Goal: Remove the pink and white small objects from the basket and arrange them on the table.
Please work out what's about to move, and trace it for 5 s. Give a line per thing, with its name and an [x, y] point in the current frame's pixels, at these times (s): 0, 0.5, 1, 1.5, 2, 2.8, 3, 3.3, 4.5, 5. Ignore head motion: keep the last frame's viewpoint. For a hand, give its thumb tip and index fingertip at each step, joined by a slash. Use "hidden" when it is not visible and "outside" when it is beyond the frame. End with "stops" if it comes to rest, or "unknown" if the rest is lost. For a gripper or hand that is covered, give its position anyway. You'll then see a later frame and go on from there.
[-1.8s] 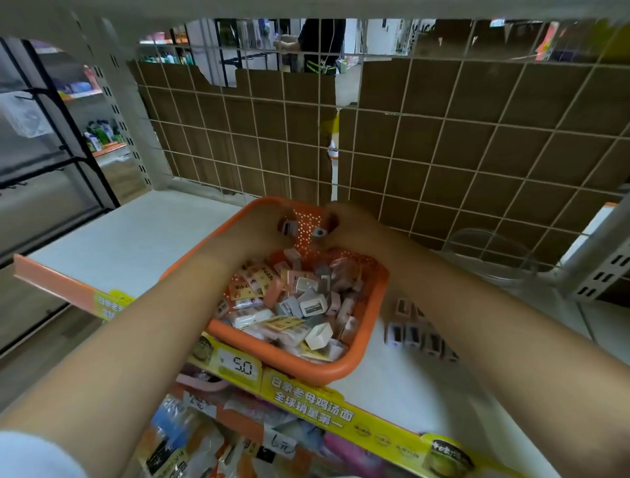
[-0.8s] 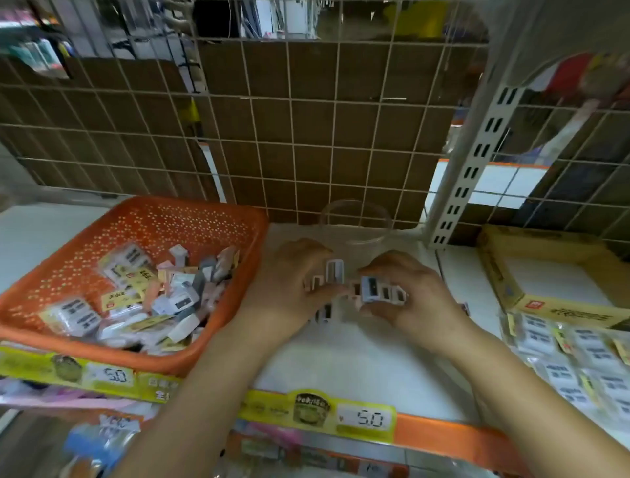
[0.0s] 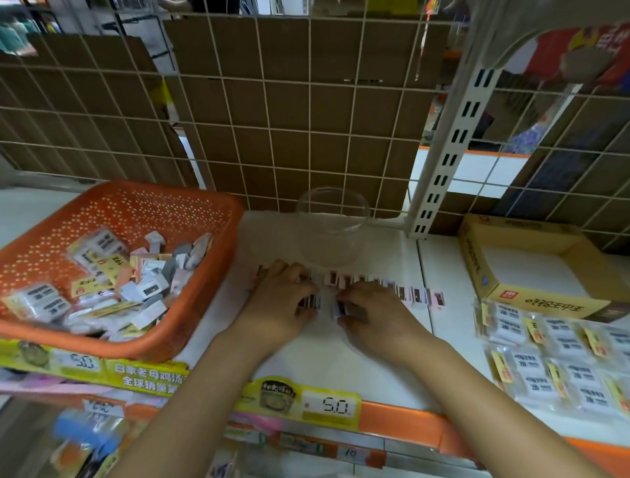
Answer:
pink pencil sharpener: hidden hidden hidden hidden hidden [105, 201] [96, 192] [132, 216] [357, 297] [359, 310]
pale pink pencil sharpener: hidden hidden hidden hidden hidden [129, 194] [133, 192] [173, 211] [383, 304] [382, 316]
left hand: [319, 310]/[320, 288] [325, 304]/[322, 290] [204, 239]/[206, 228] [84, 226]/[88, 231] [141, 241]/[141, 232] [126, 207]/[119, 200] [128, 195]/[120, 186] [157, 223]/[163, 194] [373, 312]/[363, 288] [373, 313]/[371, 291]
right hand: [337, 310]/[331, 297] [337, 301]/[329, 294] [266, 233]/[255, 229] [146, 228]/[145, 212] [156, 242]/[173, 237] [132, 201]/[138, 195] [139, 210]/[136, 187] [179, 228]/[155, 198] [372, 311]/[371, 282] [375, 319]/[369, 293]

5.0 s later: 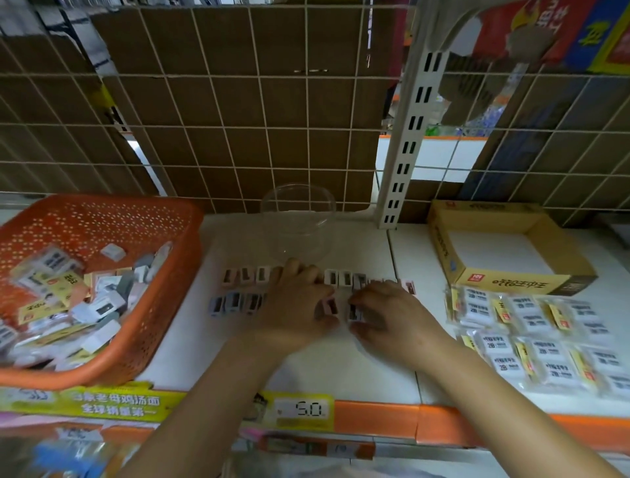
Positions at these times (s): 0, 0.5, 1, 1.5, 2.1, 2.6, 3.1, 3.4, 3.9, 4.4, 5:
white pencil sharpener: hidden hidden hidden hidden hidden [98, 232] [63, 230] [189, 258] [375, 294] [373, 316] [454, 327]
blue eraser: hidden hidden hidden hidden hidden hidden [146, 223] [259, 235] [429, 283] [436, 294] [594, 321]
left hand: [344, 309]/[342, 287] [335, 303]/[339, 283] [263, 256]/[267, 246] [38, 274]/[63, 256] [114, 255]/[120, 239] [105, 229]/[96, 238] [67, 222]/[73, 208] [185, 254]/[194, 231] [390, 308]/[374, 281] [396, 319]/[381, 288] [562, 336]/[586, 307]
right hand: [346, 315]/[339, 289] [349, 315]/[344, 308] [292, 267]/[277, 247] [123, 237]/[106, 220] [129, 257]/[125, 239] [126, 254]/[124, 243] [148, 229]/[122, 212] [262, 241]/[232, 230] [425, 284]/[415, 268] [435, 303]/[426, 281] [600, 317]/[617, 284]

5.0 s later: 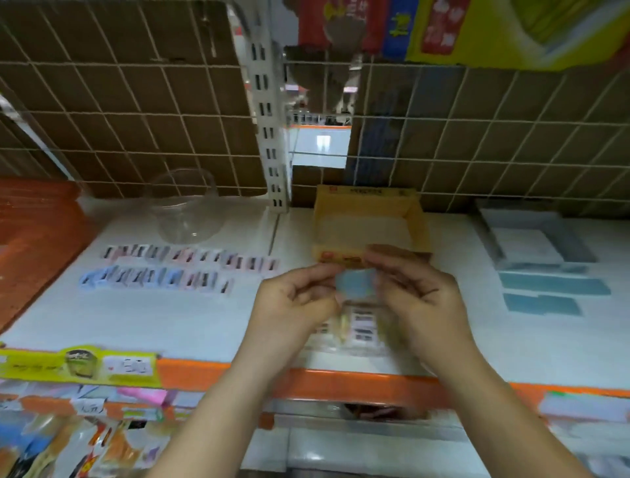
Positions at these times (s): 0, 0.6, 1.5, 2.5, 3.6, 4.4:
blue eraser: [355, 284] outside hidden hidden hidden hidden
left hand: [341, 299]/[347, 270] [563, 334]/[553, 319] [534, 310]/[510, 294] outside outside outside
right hand: [366, 281]/[363, 250] outside [578, 292]/[554, 276] [101, 286]/[93, 271] outside outside

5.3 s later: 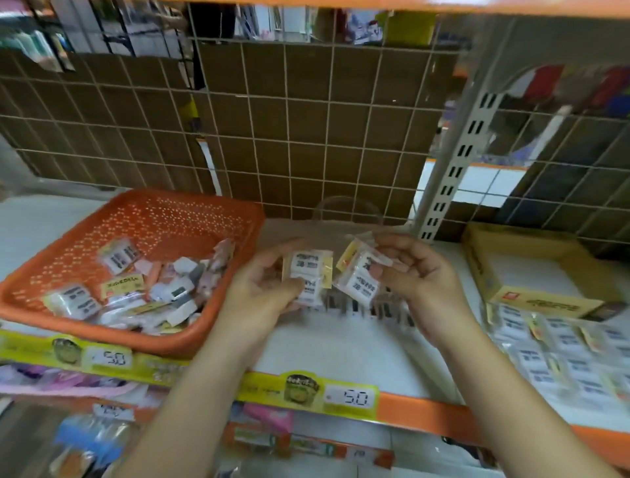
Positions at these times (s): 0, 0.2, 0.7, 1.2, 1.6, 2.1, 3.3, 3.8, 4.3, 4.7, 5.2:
wrapped 2B eraser pack: [308, 275] [366, 299] [472, 332] [527, 316] [518, 317] hidden hidden hidden hidden hidden [516, 313]
wrapped 2B eraser pack: [361, 273] [427, 299] [553, 335] [578, 330] [564, 330] hidden hidden hidden hidden hidden [565, 330]
wrapped 2B eraser pack: hidden hidden hidden hidden hidden hidden [118, 270] [129, 275] [114, 253] [197, 252] [351, 300]
white pencil sharpener: hidden hidden hidden hidden hidden hidden hidden [181, 254] [166, 230] [266, 247] [444, 290]
left hand: [300, 287]/[307, 245] [364, 313]/[371, 269] [471, 345]/[478, 307] [530, 318]/[516, 279] [523, 309]/[498, 286] [494, 294]/[471, 268] [118, 287]/[115, 262] [129, 292]/[129, 268] [124, 259]/[120, 244] [211, 266]/[200, 245] [344, 297]/[357, 289]
right hand: [370, 273]/[375, 240] [433, 292]/[440, 266] [564, 330]/[587, 310] [574, 312]/[584, 300] [567, 310]/[553, 299] [537, 286]/[510, 272] [174, 269]/[176, 258] [174, 252]/[160, 239] [166, 232]/[144, 216] [256, 275]/[260, 237] [435, 308]/[445, 286]

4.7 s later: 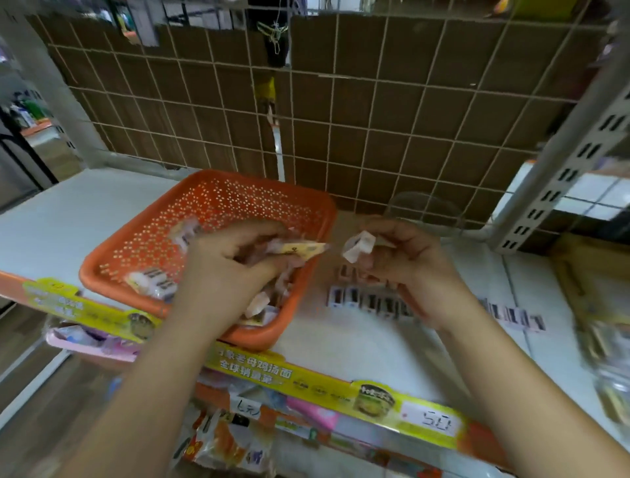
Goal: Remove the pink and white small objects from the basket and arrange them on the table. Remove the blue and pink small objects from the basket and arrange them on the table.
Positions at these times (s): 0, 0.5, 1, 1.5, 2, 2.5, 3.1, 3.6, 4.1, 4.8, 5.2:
wrapped 2B eraser pack: [297, 248] [447, 316] [460, 330] [485, 357] [619, 403] outside outside stops
white pencil sharpener: [358, 246] [562, 317] [515, 343] stops
left hand: [297, 261]/[297, 239] [439, 310]/[468, 307] [464, 343]/[453, 294] [491, 354]/[474, 309] [607, 379]/[598, 329] outside outside outside/[623, 367] [334, 352]/[311, 323] [196, 250]/[202, 233] [230, 257]/[238, 242]
right hand: [352, 278]/[353, 235] [557, 339]/[569, 314] [511, 355]/[510, 326] [524, 348]/[508, 327] outside outside outside outside [403, 332]/[386, 305] [252, 283]/[243, 258] [278, 262]/[275, 265]

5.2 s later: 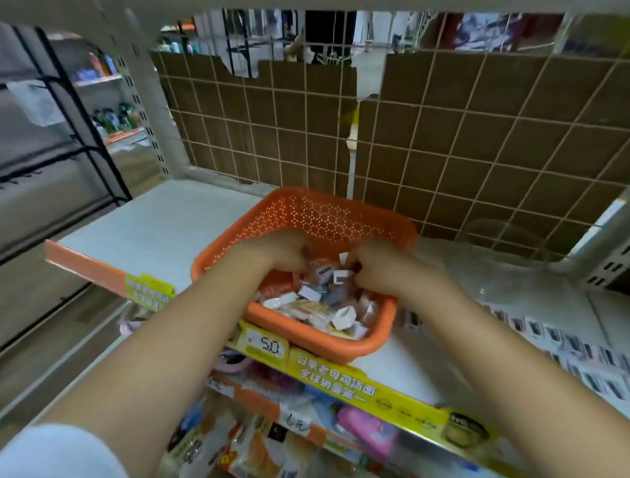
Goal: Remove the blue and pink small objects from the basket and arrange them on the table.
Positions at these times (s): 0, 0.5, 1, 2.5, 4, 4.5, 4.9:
white pencil sharpener: [342, 277] [344, 275] [360, 250] outside outside hidden hidden
pink eraser: hidden hidden [318, 238] [593, 380] outside outside outside
left hand: [307, 270]/[312, 256] [308, 271]/[316, 252] [319, 251]/[321, 232] [596, 397]/[594, 360] outside outside outside
right hand: [358, 279]/[353, 281] [355, 276]/[344, 269] [358, 259]/[357, 242] outside/[620, 378] outside outside outside

